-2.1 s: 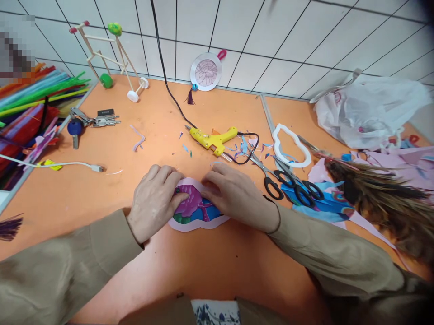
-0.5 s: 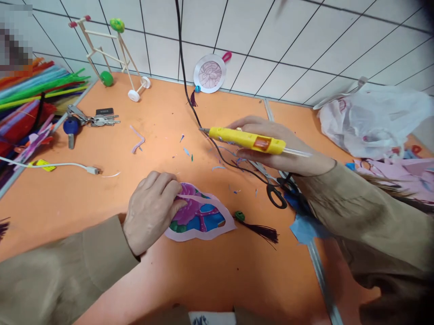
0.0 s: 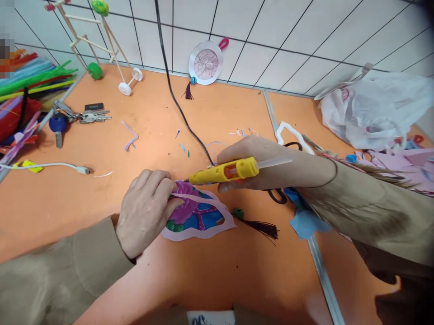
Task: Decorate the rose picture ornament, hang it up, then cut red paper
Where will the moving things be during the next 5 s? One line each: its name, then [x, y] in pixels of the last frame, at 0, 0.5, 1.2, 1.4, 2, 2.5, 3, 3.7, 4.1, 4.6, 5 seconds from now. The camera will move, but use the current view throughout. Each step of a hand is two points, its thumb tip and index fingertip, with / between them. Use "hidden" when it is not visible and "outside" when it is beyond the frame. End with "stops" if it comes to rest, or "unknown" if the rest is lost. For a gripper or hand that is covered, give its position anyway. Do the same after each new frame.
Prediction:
yellow hot glue gun: [224, 172] [208, 173] [210, 173] [212, 172] [215, 173] [218, 171] [219, 148] [223, 144] stops
left hand: [181, 193]/[176, 192] [183, 194]/[175, 193] [184, 194]/[174, 194] [183, 194]/[173, 194] [182, 193]/[172, 193] [182, 194]/[173, 193] [180, 192]/[177, 181] [183, 196]/[175, 196] [183, 194]/[175, 199] [182, 195]/[174, 198] [181, 196]/[173, 191]
right hand: [217, 188]/[233, 177] [205, 188]/[222, 176] [207, 187]/[223, 179] [207, 189]/[223, 179] [209, 186]/[229, 177] [214, 185]/[231, 174] [237, 148]/[212, 134] [196, 200]/[181, 197] [197, 201]/[183, 198] [198, 191]/[181, 189] [197, 184]/[186, 176]

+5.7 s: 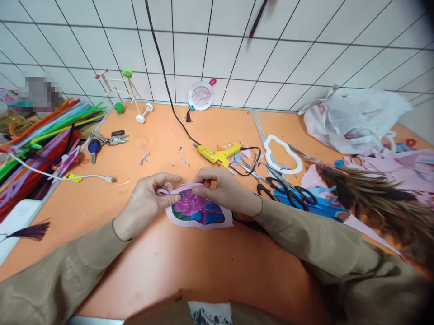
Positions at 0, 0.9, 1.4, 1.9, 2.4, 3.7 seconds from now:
pink-framed rose picture ornament with tassel: [195, 207] [201, 183] [203, 167] [202, 165] [203, 158] [176, 181]
left hand: [184, 196]/[181, 183] [199, 153]/[193, 167] [186, 137]/[187, 161] [190, 141]/[192, 161] [193, 148]/[196, 165] [182, 178]/[183, 184]
right hand: [191, 190]/[194, 192] [206, 151]/[211, 164] [214, 141]/[217, 155] [219, 136]/[221, 154] [222, 136]/[223, 155] [188, 193]/[187, 198]

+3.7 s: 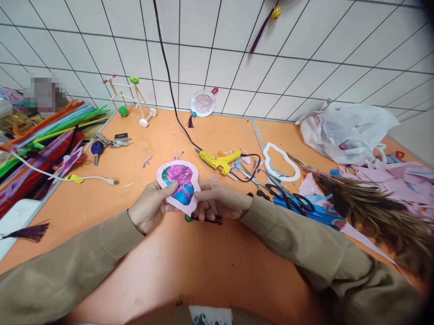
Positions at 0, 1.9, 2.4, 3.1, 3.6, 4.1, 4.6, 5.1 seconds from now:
yellow hot glue gun: [218, 162] [218, 162] [218, 162] [218, 162] [218, 162] [215, 162] [216, 162] [250, 139]
left hand: [185, 182]/[186, 188] [182, 191]/[183, 198] [185, 192]/[187, 198] [195, 213]/[200, 212] [197, 211]/[200, 214] [197, 208]/[199, 213] [199, 203]/[195, 212] [191, 197]/[196, 201]
right hand: [191, 197]/[190, 202] [214, 210]/[208, 211] [208, 220]/[204, 227] [208, 220]/[207, 227] [210, 223]/[207, 230] [225, 165]/[214, 163] [222, 165]/[213, 151] [243, 147]/[237, 141]

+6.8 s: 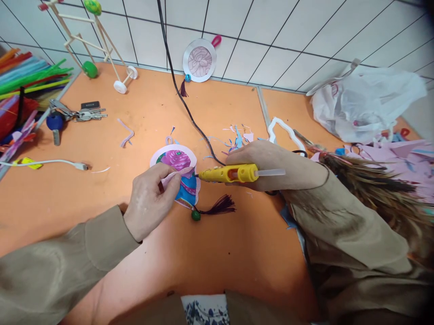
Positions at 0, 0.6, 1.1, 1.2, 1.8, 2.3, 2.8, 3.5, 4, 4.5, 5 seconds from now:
yellow hot glue gun: [229, 174] [228, 173] [230, 174] [230, 174] [229, 172] [235, 172] [226, 142] stops
left hand: [180, 175]/[182, 181] [181, 174]/[183, 179] [181, 175]/[181, 181] [181, 175]/[181, 181] [181, 176]/[181, 181] [180, 176]/[180, 184] [191, 191]/[190, 195] [199, 201]/[192, 198] [199, 199]/[192, 198] [198, 198]/[193, 197] [198, 198]/[193, 193]
right hand: [234, 175]/[244, 175] [227, 179]/[242, 178] [233, 177]/[245, 177] [235, 176]/[245, 177] [227, 177]/[242, 175] [230, 179]/[247, 174] [232, 149]/[221, 128] [227, 159]/[214, 158] [210, 178]/[195, 180] [209, 179]/[195, 182] [209, 177]/[188, 177]

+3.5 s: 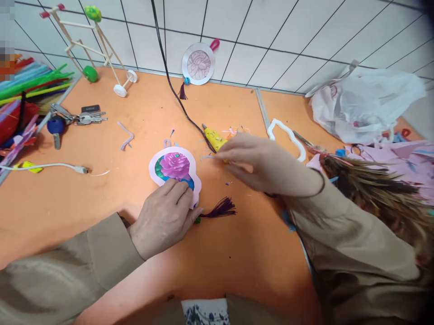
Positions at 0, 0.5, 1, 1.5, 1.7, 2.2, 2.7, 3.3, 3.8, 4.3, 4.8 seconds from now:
left hand: [199, 204]/[192, 201] [198, 203]/[192, 201] [198, 201]/[193, 200] [197, 201]/[193, 196] [197, 202]/[192, 199] [196, 202]/[192, 201] [186, 196]/[193, 194] [185, 198]/[190, 196] [187, 196]/[189, 200] [187, 202]/[196, 200] [161, 167]/[156, 149]
right hand: [227, 162]/[213, 161] [210, 181]/[195, 182] [209, 181]/[195, 184] [208, 179]/[188, 180] [210, 178]/[188, 178] [213, 179]/[192, 180] [212, 176]/[196, 180] [211, 183]/[197, 187] [208, 180]/[190, 182] [206, 165]/[190, 158] [190, 160]/[179, 144]

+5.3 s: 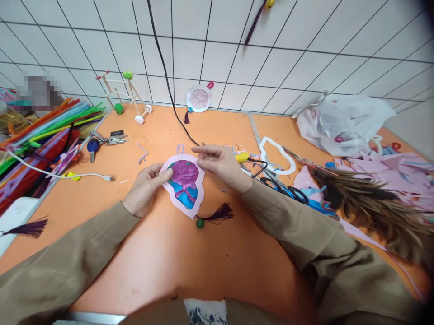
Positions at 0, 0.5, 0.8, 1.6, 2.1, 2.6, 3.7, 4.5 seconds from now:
pink-framed rose picture ornament with tassel: [184, 182] [183, 171] [186, 166] [184, 171] [187, 169] [188, 169] [187, 179] [196, 183]
yellow hot glue gun: [239, 157] [239, 157] [239, 157] [239, 157] [239, 157] [239, 157] [239, 157] [216, 156]
left hand: [177, 169]/[180, 169] [177, 159]/[185, 167] [182, 167]/[188, 178] [182, 169]/[189, 178] [164, 161]/[193, 176] [162, 163]/[194, 178] [172, 190]/[177, 171] [188, 197]/[193, 204]
right hand: [195, 162]/[190, 151] [195, 170]/[203, 176] [195, 169]/[201, 178] [190, 179]/[196, 185] [202, 157]/[205, 181] [192, 188]/[192, 186] [190, 183]/[195, 190] [229, 161]/[218, 151]

